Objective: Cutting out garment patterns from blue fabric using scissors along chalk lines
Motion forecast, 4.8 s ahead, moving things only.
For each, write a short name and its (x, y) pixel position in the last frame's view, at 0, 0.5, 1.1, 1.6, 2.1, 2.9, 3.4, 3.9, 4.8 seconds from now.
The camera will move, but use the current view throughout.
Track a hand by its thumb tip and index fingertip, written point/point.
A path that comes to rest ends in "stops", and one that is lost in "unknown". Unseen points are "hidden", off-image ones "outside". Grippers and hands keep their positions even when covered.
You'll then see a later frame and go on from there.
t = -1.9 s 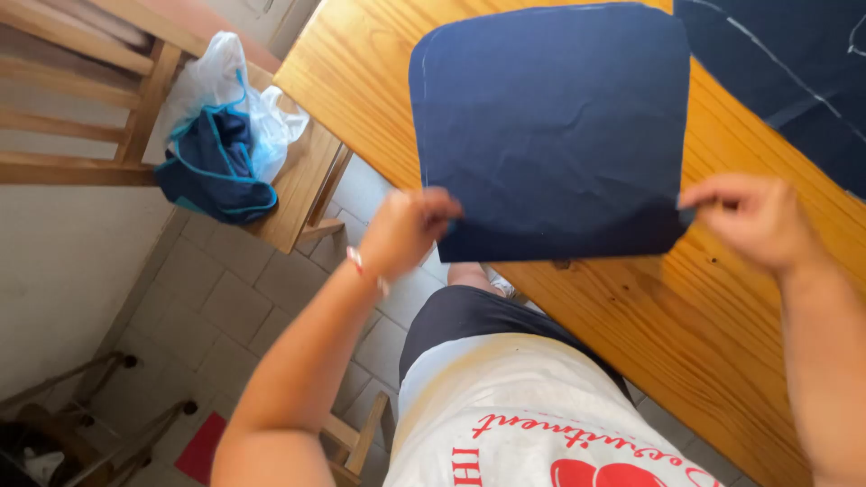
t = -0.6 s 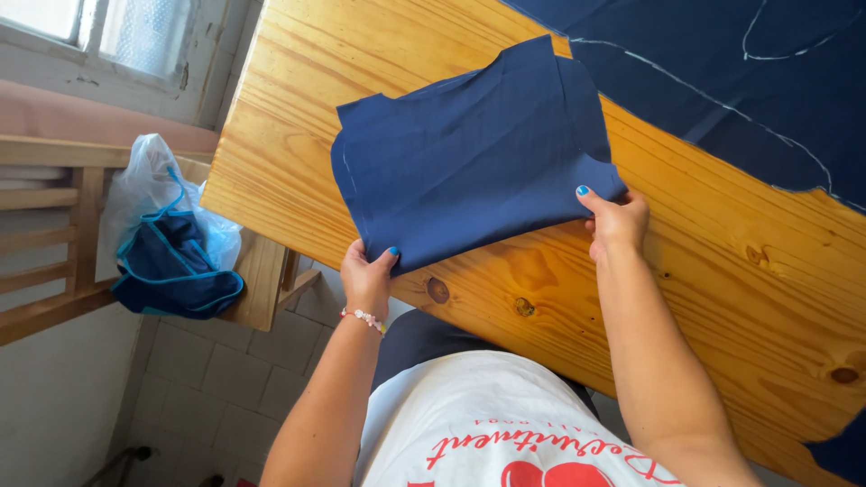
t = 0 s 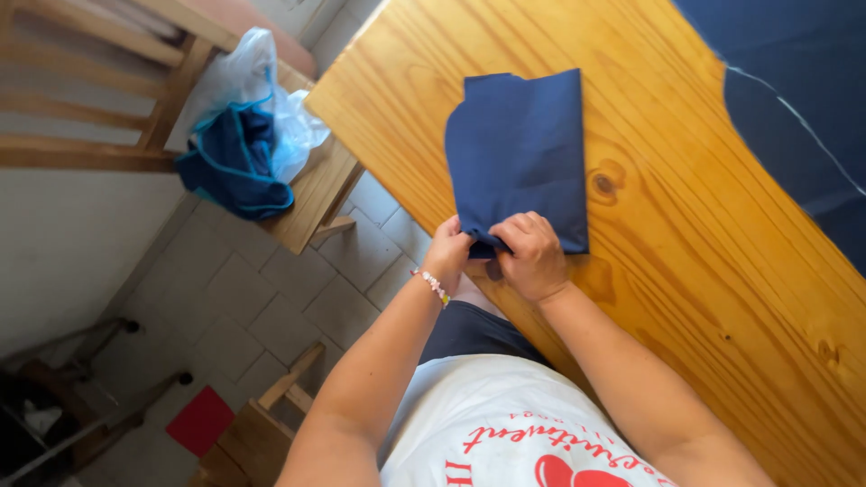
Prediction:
cut blue fabric panel: (521, 160) (421, 221) (189, 148) (217, 160) stops
large chalk-marked blue fabric sheet: (798, 95) (798, 95) (798, 95) (798, 95) (798, 95) (798, 95) (621, 135) (518, 158) (508, 146)
scissors with black and red handles: hidden hidden hidden hidden outside outside outside (626, 473) (622, 379)
left hand: (487, 234)/(486, 218) (412, 242)/(418, 217) (209, 178)/(217, 158) (251, 204)/(249, 188) (335, 188)/(347, 168) unknown
right hand: (500, 242)/(492, 234) (521, 287)/(526, 262) (356, 206)/(357, 197) (459, 320)/(463, 311) outside outside outside (604, 463)/(628, 462) (623, 386)/(628, 375)

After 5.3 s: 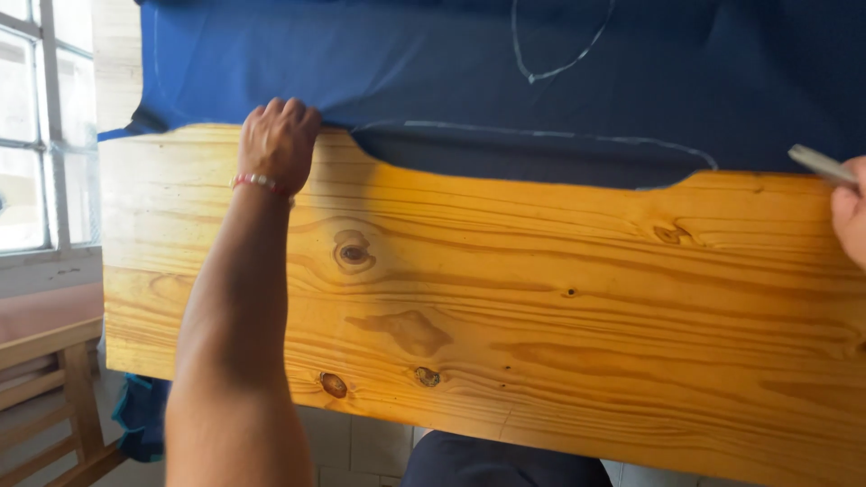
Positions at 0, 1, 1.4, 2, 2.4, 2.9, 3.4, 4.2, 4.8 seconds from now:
large chalk-marked blue fabric sheet: (487, 74) (504, 105) (510, 101) (515, 110) (515, 110) (589, 88) (669, 91) (768, 143) (768, 143)
scissors with black and red handles: (856, 153) (829, 215) (794, 189) (787, 423) outside outside outside (756, 286) (750, 274)
left hand: (306, 127)/(309, 135) (301, 175)/(307, 166) (400, 232)/(403, 151) (502, 286)/(514, 253) (694, 244)/(711, 191) outside outside (646, 264)/(648, 254) (626, 229)/(623, 217)

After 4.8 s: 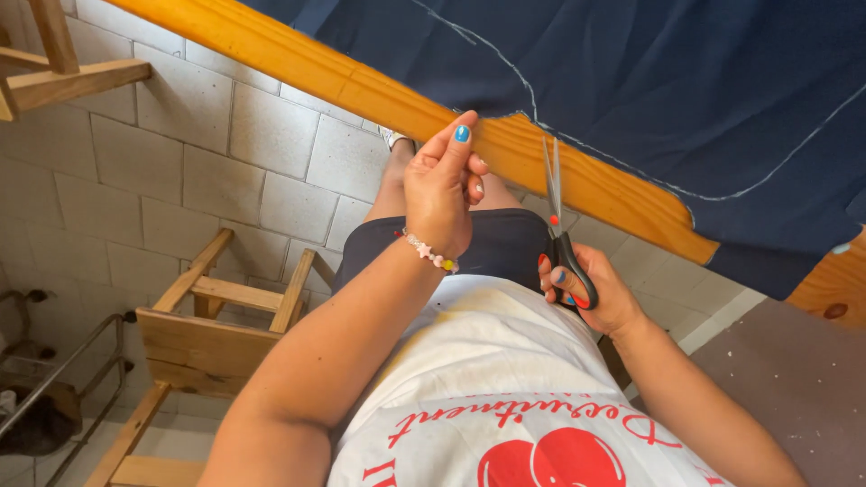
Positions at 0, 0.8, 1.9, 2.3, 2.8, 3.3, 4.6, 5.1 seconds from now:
large chalk-marked blue fabric sheet: (649, 88) (659, 114) (662, 98) (651, 84) (631, 72) (619, 61) (574, 38) (563, 26)
scissors with black and red handles: (556, 223) (554, 201) (554, 175) (562, 171) (560, 151) (567, 142) (557, 103) (551, 95)
left hand: (467, 131)/(471, 114) (524, 114)/(524, 123) (524, 117)/(526, 130) (527, 115)/(529, 130) (525, 119)/(528, 131) (525, 120)/(527, 130) (518, 126)/(524, 133) (519, 128)/(525, 135)
right hand: (544, 268)/(541, 265) (540, 246)/(543, 247) (540, 224)/(558, 232) (548, 221)/(568, 226) (551, 202)/(568, 204) (565, 198)/(587, 198) (560, 167)/(582, 156) (560, 157)/(593, 150)

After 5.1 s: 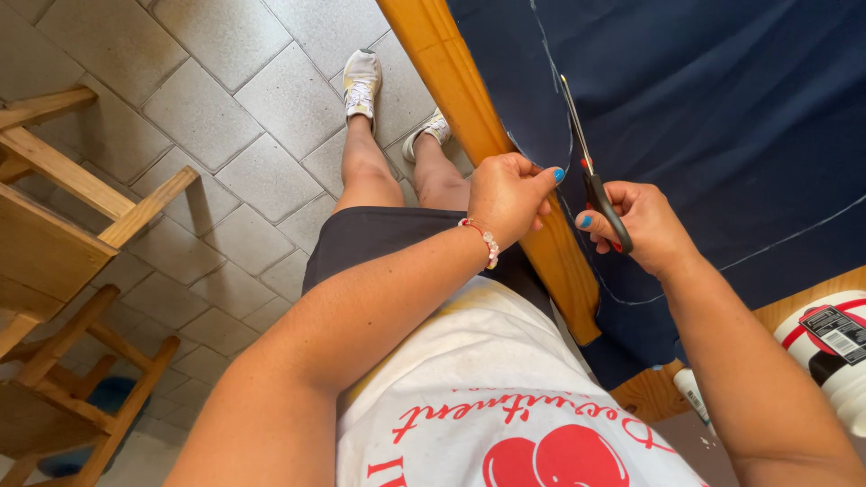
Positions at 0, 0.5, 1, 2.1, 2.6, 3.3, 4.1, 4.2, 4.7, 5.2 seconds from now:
large chalk-marked blue fabric sheet: (704, 129) (706, 124) (706, 116) (706, 102) (707, 94) (707, 79) (708, 54) (709, 50) (712, 33) (714, 25)
scissors with black and red handles: (587, 165) (588, 144) (586, 136) (574, 113) (573, 107) (568, 88) (557, 61) (557, 60) (550, 37) (544, 24)
right hand: (569, 217)/(593, 224) (574, 199)/(597, 201) (571, 196)/(599, 199) (556, 173)/(578, 175) (555, 168)/(577, 174) (551, 153)/(577, 159) (543, 129)/(569, 137) (542, 129)/(568, 138) (535, 106)/(562, 116) (526, 95)/(556, 107)

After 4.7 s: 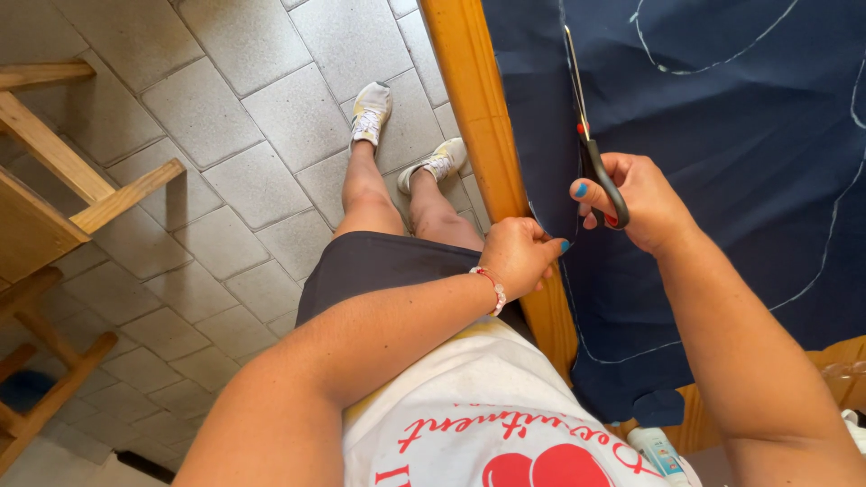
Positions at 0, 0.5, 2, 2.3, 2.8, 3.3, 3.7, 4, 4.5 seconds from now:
large chalk-marked blue fabric sheet: (710, 156) (714, 151) (736, 120) (737, 110) (741, 99) (750, 73) (764, 47) (761, 44) outside
scissors with black and red handles: (583, 131) (581, 120) (574, 61) (575, 37) (573, 10) outside outside outside outside
narrow blue fabric offcut: hidden hidden (533, 93) (533, 92) (532, 75) (531, 48) (531, 27) (529, 16) outside
left hand: (561, 246)/(560, 251) (559, 246)/(559, 251) (559, 249)/(558, 251) (558, 249)/(557, 251) (559, 249)/(555, 251) (558, 250)/(557, 255) (562, 248)/(556, 262) (561, 248)/(555, 262) (535, 96)/(521, 53)
right hand: (562, 184)/(582, 195) (557, 174)/(578, 187) (553, 114)/(574, 137) (551, 92)/(572, 119) (553, 65)/(573, 96) (552, 44)/(573, 77) (558, 41)/(579, 68) (557, 17)/(577, 43) (563, 2)/(583, 31)

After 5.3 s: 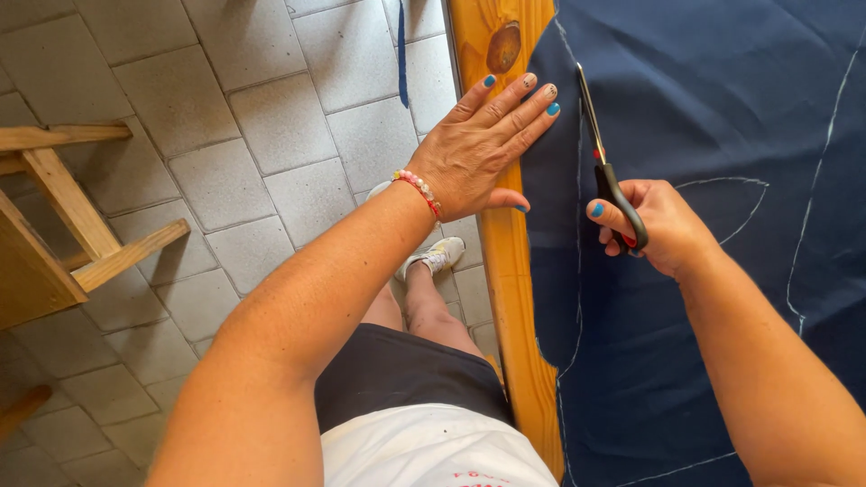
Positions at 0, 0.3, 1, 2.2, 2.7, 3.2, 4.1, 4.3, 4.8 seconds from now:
scissors with black and red handles: (599, 156) (604, 143) (607, 122) (611, 94) (611, 95) (675, 301) (524, 165) (531, 137) (553, 165)
narrow blue fabric offcut: (555, 203) (555, 203) (555, 203) (555, 203) (555, 203) (538, 288) hidden hidden hidden
left hand: (529, 210)/(555, 110) (530, 209)/(554, 110) (531, 203)/(551, 109) (532, 203)/(550, 110) (533, 203)/(550, 111) (440, 212)/(464, 206) unknown
right hand: (589, 205)/(603, 218) (596, 197)/(613, 203) (601, 180)/(617, 181) (611, 156)/(637, 155) (613, 157)/(647, 154) (643, 350)/(643, 348) (497, 199)/(494, 213) (499, 170)/(500, 183) (536, 200)/(531, 214)

